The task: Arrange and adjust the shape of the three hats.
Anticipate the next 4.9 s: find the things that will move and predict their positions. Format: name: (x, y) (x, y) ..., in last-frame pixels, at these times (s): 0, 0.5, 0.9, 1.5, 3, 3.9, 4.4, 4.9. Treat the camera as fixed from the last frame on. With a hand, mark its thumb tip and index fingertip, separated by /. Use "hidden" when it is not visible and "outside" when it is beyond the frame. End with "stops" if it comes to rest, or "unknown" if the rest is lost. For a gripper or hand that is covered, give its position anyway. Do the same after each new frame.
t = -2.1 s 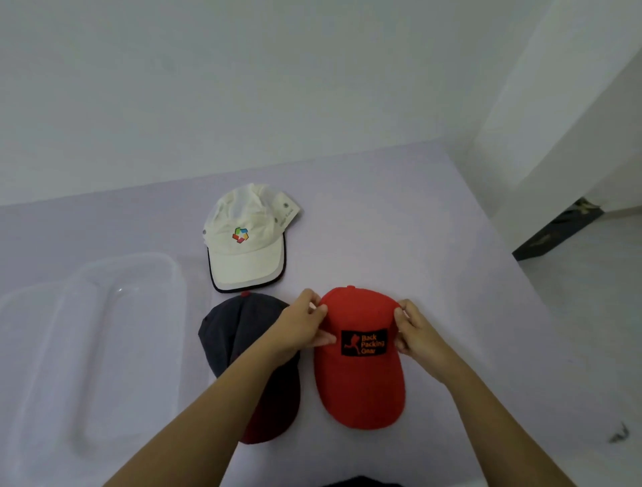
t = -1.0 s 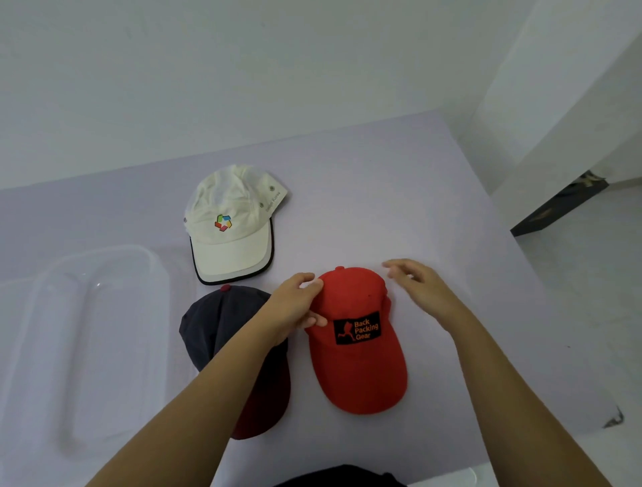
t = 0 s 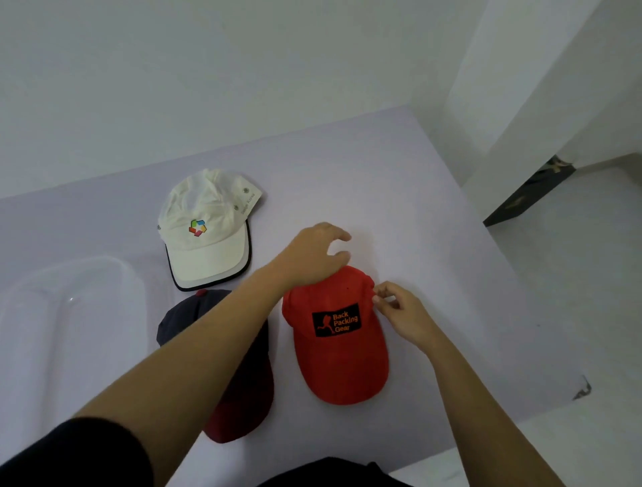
red cap with black patch: (338, 332) (343, 332) (347, 324) (351, 328) (342, 323) (331, 322) (326, 326) (326, 326)
left hand: (346, 251)/(348, 231) (366, 283)/(361, 285) (381, 273)/(374, 282) (383, 278)/(367, 283) (350, 223)/(349, 236) (280, 276)/(280, 296) (181, 227)/(194, 229) (179, 284)/(190, 235)
right hand: (373, 296)/(370, 298) (373, 290)/(368, 297) (388, 283)/(381, 289) (380, 269)/(372, 295) (380, 264)/(370, 297) (343, 256)/(356, 276) (299, 200)/(298, 205) (231, 282)/(213, 224)

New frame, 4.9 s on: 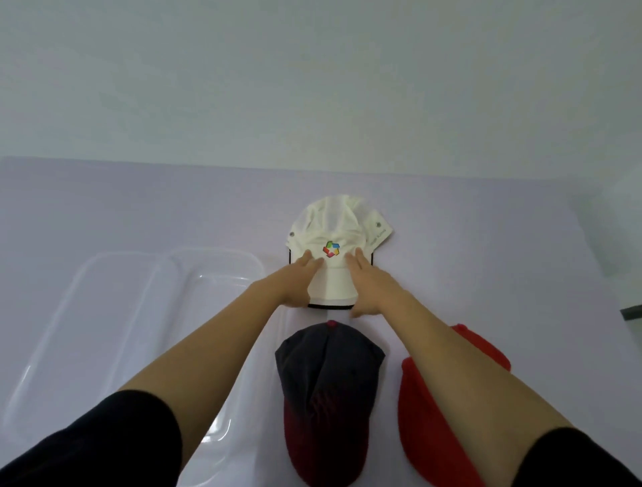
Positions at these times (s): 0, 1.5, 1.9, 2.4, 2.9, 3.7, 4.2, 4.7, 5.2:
white cap with colorful logo: (333, 251) (277, 243) (299, 261) (277, 273) (258, 288) (284, 354) (283, 354) (283, 369) (254, 377)
left hand: (303, 300)/(322, 254) (257, 303)/(240, 232) (254, 335)/(225, 250) (250, 351)/(238, 268) (213, 342)/(222, 311) (282, 413)/(292, 380) (214, 313)/(230, 253) (246, 306)/(236, 275) (276, 333)/(268, 337)
right hand: (351, 315)/(347, 251) (301, 312)/(304, 247) (319, 322)/(347, 248) (274, 333)/(301, 266) (295, 358)/(293, 283) (276, 416)/(294, 356) (314, 427)/(267, 406) (327, 423)/(276, 402) (306, 440)/(236, 406)

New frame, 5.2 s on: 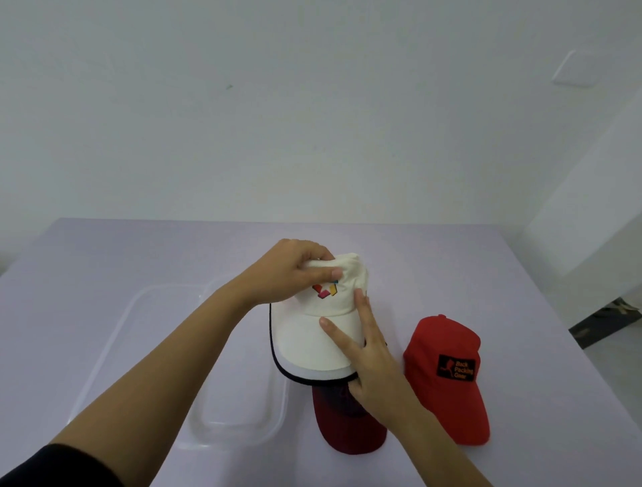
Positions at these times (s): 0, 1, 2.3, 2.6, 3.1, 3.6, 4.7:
white cap with colorful logo: (319, 314) (339, 276) (346, 288) (352, 258) (355, 238) (361, 248) (347, 258)
left hand: (340, 269)/(333, 276) (341, 243)/(327, 245) (329, 284)/(323, 274) (334, 248)/(333, 244) (340, 219)/(346, 213) (338, 227)/(340, 234) (328, 264)/(334, 260)
right hand: (351, 364)/(319, 315) (368, 248)/(365, 254) (369, 276)/(364, 274) (375, 251)/(374, 244) (392, 230)/(362, 249) (384, 233)/(372, 239) (376, 269)/(360, 270)

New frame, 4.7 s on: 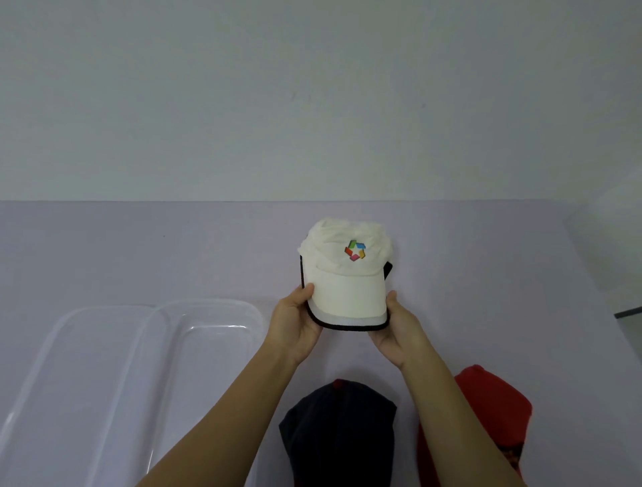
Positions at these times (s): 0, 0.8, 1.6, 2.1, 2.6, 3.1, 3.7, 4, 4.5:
white cap with colorful logo: (345, 272) (346, 303) (343, 310) (346, 317) (341, 318) (343, 322) (342, 323) (336, 325) (340, 319)
left hand: (316, 287)/(327, 276) (314, 319)/(315, 303) (307, 316)/(307, 309) (310, 305)/(304, 276) (327, 272)/(320, 282) (333, 281)/(319, 289) (323, 279)/(327, 284) (332, 280)/(340, 290) (305, 280)/(314, 280)
right hand: (387, 288)/(363, 286) (360, 299)/(393, 272) (360, 298)/(373, 280) (357, 318)/(386, 275) (358, 273)/(366, 281) (355, 279)/(367, 282) (353, 284)/(353, 285) (346, 287)/(353, 294) (363, 279)/(362, 273)

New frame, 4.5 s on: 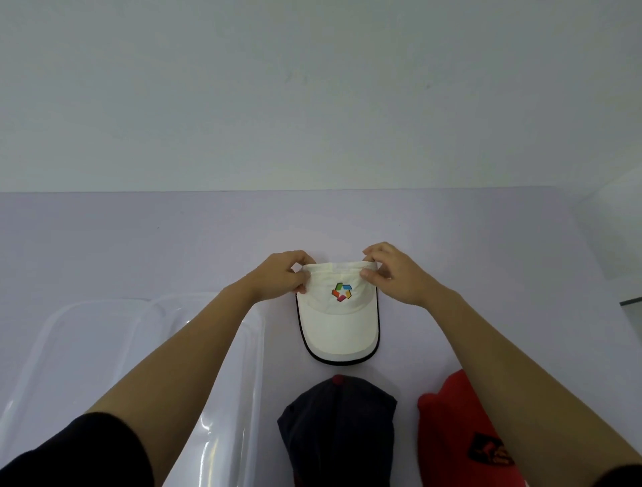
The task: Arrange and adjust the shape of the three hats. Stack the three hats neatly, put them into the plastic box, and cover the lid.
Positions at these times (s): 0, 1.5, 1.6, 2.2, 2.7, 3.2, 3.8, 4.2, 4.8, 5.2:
red cap with black patch: (469, 444) outside outside outside (504, 485) (483, 460) (479, 450) stops
navy cap with maroon brim: (339, 445) (339, 445) (339, 445) (339, 445) (339, 445) (339, 445) (339, 445) (338, 451) (348, 463) (264, 470)
left hand: (302, 272)/(312, 272) (441, 403)/(442, 418) (439, 403)/(438, 415) (451, 393)/(452, 396) (443, 403)/(443, 378) (422, 404)/(417, 402) (381, 394)/(378, 359) (321, 470)/(302, 379) outside/(341, 444) outside/(245, 435)
right hand: (362, 271)/(361, 264) (535, 409)/(541, 435) (536, 410)/(539, 434) (531, 396)/(516, 396) (538, 401)/(524, 382) (531, 412)/(522, 409) (560, 432)/(561, 409) (363, 484)/(376, 376) outside/(339, 416) (358, 440)/(358, 405)

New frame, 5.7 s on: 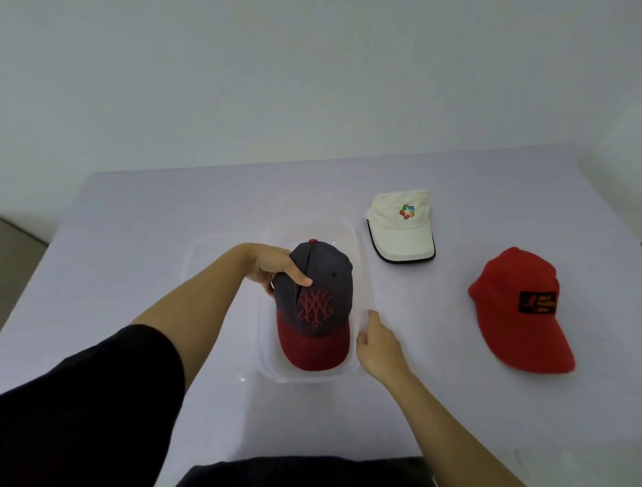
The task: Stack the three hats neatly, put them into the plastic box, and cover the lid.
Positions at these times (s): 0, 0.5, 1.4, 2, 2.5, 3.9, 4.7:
red cap with black patch: (523, 310) (523, 310) (520, 311) (489, 277) (289, 184) (309, 256) (310, 256)
navy cap with maroon brim: (313, 305) (317, 316) (322, 315) (322, 315) (322, 315) (309, 321) (314, 325)
left hand: (310, 290)/(316, 280) (311, 295)/(299, 261) (542, 274)/(516, 275) (494, 236)/(496, 231) (276, 158)/(288, 145) (306, 272)/(313, 274) (304, 260)/(293, 245)
right hand: (363, 332)/(368, 310) (354, 327)/(367, 309) (512, 338)/(559, 311) (492, 318)/(565, 287) (336, 308)/(349, 278) (297, 293)/(308, 252) (306, 292)/(324, 245)

